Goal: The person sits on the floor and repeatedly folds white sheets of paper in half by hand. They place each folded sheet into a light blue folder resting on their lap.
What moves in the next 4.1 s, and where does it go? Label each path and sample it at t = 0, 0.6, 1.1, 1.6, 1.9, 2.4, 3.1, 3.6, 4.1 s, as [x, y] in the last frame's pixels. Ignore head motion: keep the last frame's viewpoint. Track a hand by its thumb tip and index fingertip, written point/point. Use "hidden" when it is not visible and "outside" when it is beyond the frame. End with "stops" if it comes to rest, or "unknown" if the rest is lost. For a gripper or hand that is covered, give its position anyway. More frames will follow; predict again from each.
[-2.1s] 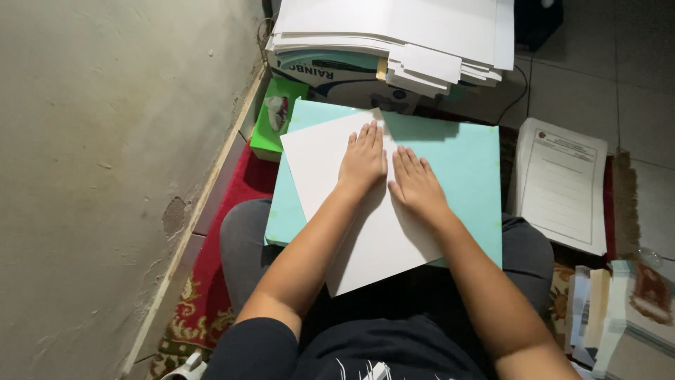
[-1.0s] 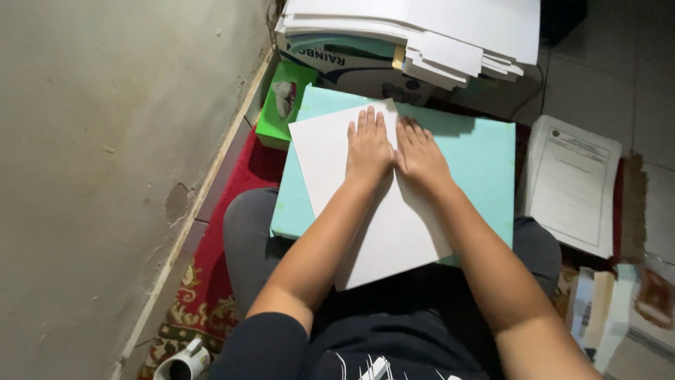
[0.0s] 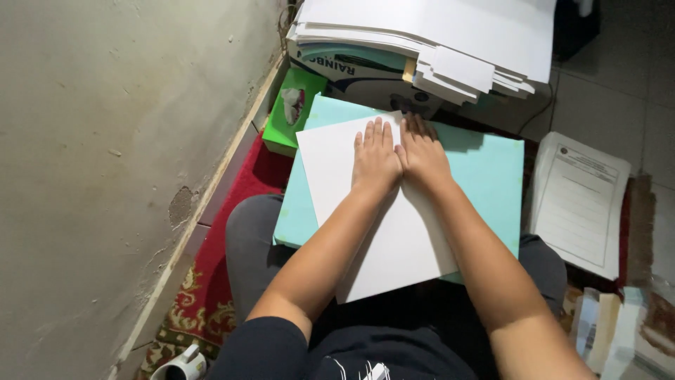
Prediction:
left hand: [397, 150]/[387, 124] [423, 175]/[413, 147] [419, 119]/[407, 95] [404, 170]/[403, 144] [397, 172]/[397, 146] [401, 164]/[393, 137] [416, 124]/[401, 97] [407, 146]/[401, 124] [403, 144]/[391, 124]
right hand: [395, 148]/[403, 119] [429, 227]/[440, 197] [432, 229]/[441, 200] [422, 225]/[429, 193] [398, 154]/[402, 126] [409, 188]/[417, 158] [428, 257]/[435, 223] [420, 201]/[427, 173] [394, 133]/[402, 105]

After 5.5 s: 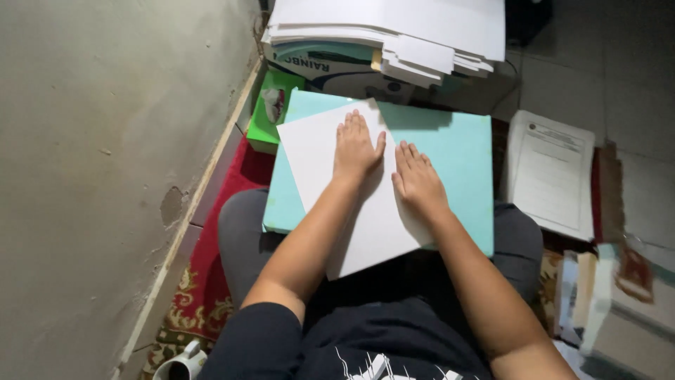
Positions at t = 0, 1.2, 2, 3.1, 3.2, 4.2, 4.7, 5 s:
white printed paper sheet: [354, 187] [360, 177] [387, 164] [594, 148] [557, 163] [569, 178] stops
left hand: [384, 133]/[361, 117] [404, 255]/[403, 209] [396, 270]/[400, 249] [454, 163]/[457, 154] [452, 165]/[460, 154] [409, 129]/[410, 132] stops
right hand: [393, 175]/[397, 149] [500, 176]/[452, 157] [458, 216]/[454, 188] [569, 221]/[576, 222] [547, 220]/[551, 219] [494, 120]/[496, 115] [433, 51]/[438, 36] [438, 42]/[442, 45]

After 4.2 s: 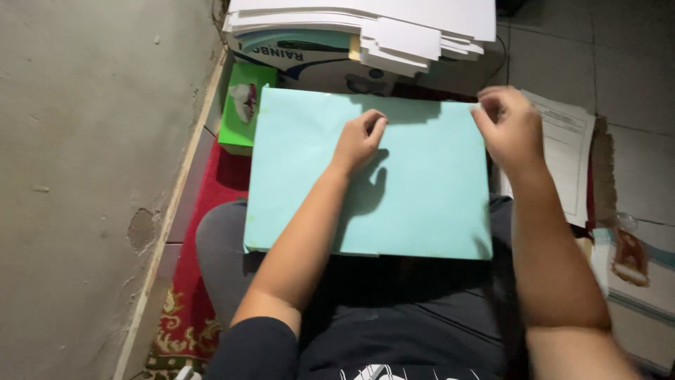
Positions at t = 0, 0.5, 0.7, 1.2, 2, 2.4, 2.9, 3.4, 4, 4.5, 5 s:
white printed paper sheet: [364, 8] [364, 8] [347, 3] [349, 69] [443, 235] [342, 208] [341, 201] [335, 204] [327, 204] [329, 208] [326, 200]
left hand: [383, 124]/[385, 127] [381, 124]/[385, 129] [379, 121]/[384, 127] [344, 151]/[351, 152] [447, 379]/[455, 353] [274, 288]/[297, 289] [377, 134]/[375, 111] [357, 130]/[356, 104] [345, 130]/[340, 105] stops
right hand: [476, 110]/[479, 104] [407, 27]/[411, 9] [412, 17]/[416, 21] [425, 176]/[423, 171] [517, 211]/[474, 184] [385, 224]/[390, 194] [382, 221]/[392, 184] [373, 189]/[377, 154] [353, 145]/[355, 113] [382, 212]/[383, 177] [355, 151]/[357, 118]

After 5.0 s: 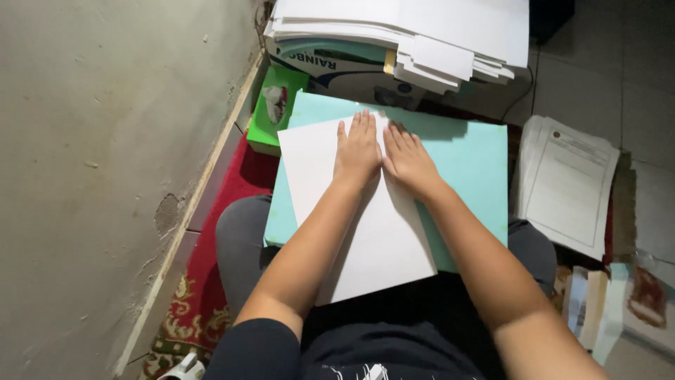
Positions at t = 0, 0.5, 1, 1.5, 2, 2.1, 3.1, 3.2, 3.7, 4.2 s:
left hand: [374, 142]/[372, 117] [373, 139]/[375, 115] [373, 140]/[371, 116] [371, 140]/[369, 117] [394, 146]/[395, 123] [391, 143]/[392, 120] [374, 134]/[362, 112] [375, 134]/[364, 112] [397, 135]/[390, 109] [379, 142]/[381, 116]
right hand: [382, 161]/[387, 131] [395, 193]/[401, 162] [389, 174]/[395, 144] [391, 168]/[398, 140] [415, 230]/[418, 200] [415, 236]/[418, 205] [377, 139]/[383, 109] [384, 155]/[388, 126] [409, 252]/[416, 218] [395, 184]/[402, 155]

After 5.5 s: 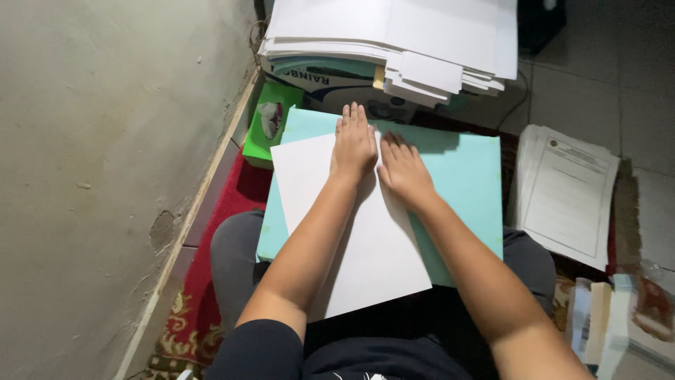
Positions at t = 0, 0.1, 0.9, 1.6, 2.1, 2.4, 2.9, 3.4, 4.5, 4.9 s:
white printed paper sheet: [349, 218] [349, 218] [349, 227] [349, 218] [355, 223] [401, 237] [434, 254] [448, 232] [560, 196] [567, 199]
left hand: [370, 130]/[360, 109] [370, 129]/[359, 107] [401, 164]/[389, 139] [398, 230]/[385, 195] [389, 293]/[400, 256] [424, 307]/[437, 272] [416, 320]/[421, 265] [412, 239]/[410, 234] [447, 186]/[459, 177] [432, 179]/[439, 172]
right hand: [379, 170]/[383, 142] [375, 153]/[377, 127] [409, 263]/[413, 230] [395, 217]/[399, 186] [416, 207]/[431, 181] [452, 226]/[454, 204] [438, 303]/[433, 271] [529, 290]/[506, 278] [539, 240]/[538, 238] [552, 238]/[577, 254]

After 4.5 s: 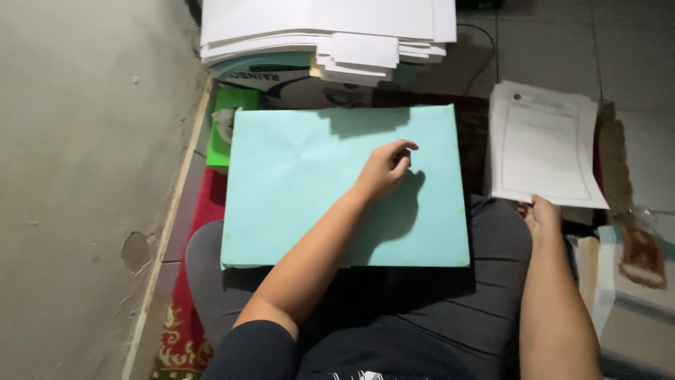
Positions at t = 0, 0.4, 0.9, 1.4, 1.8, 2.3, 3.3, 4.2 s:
white printed paper sheet: [546, 148] [547, 150] [513, 141] stops
white printed paper sheet: [322, 16] [322, 16] [322, 16] [322, 16] [305, 11] [306, 10] [298, 69] [322, 33]
left hand: [404, 161]/[414, 150] [387, 157]/[396, 148] [348, 135]/[355, 135] [342, 138]/[352, 138] [341, 139]/[350, 137] [340, 138]/[350, 136] [326, 142]/[331, 144] [347, 74]/[359, 80]
right hand: [533, 196]/[533, 194] [540, 194]/[569, 206] [418, 111]/[417, 102] [367, 60]/[395, 11] [376, 35]/[393, 19] [384, 28]/[393, 26] [420, 152]/[411, 149] [467, 10]/[460, 15]

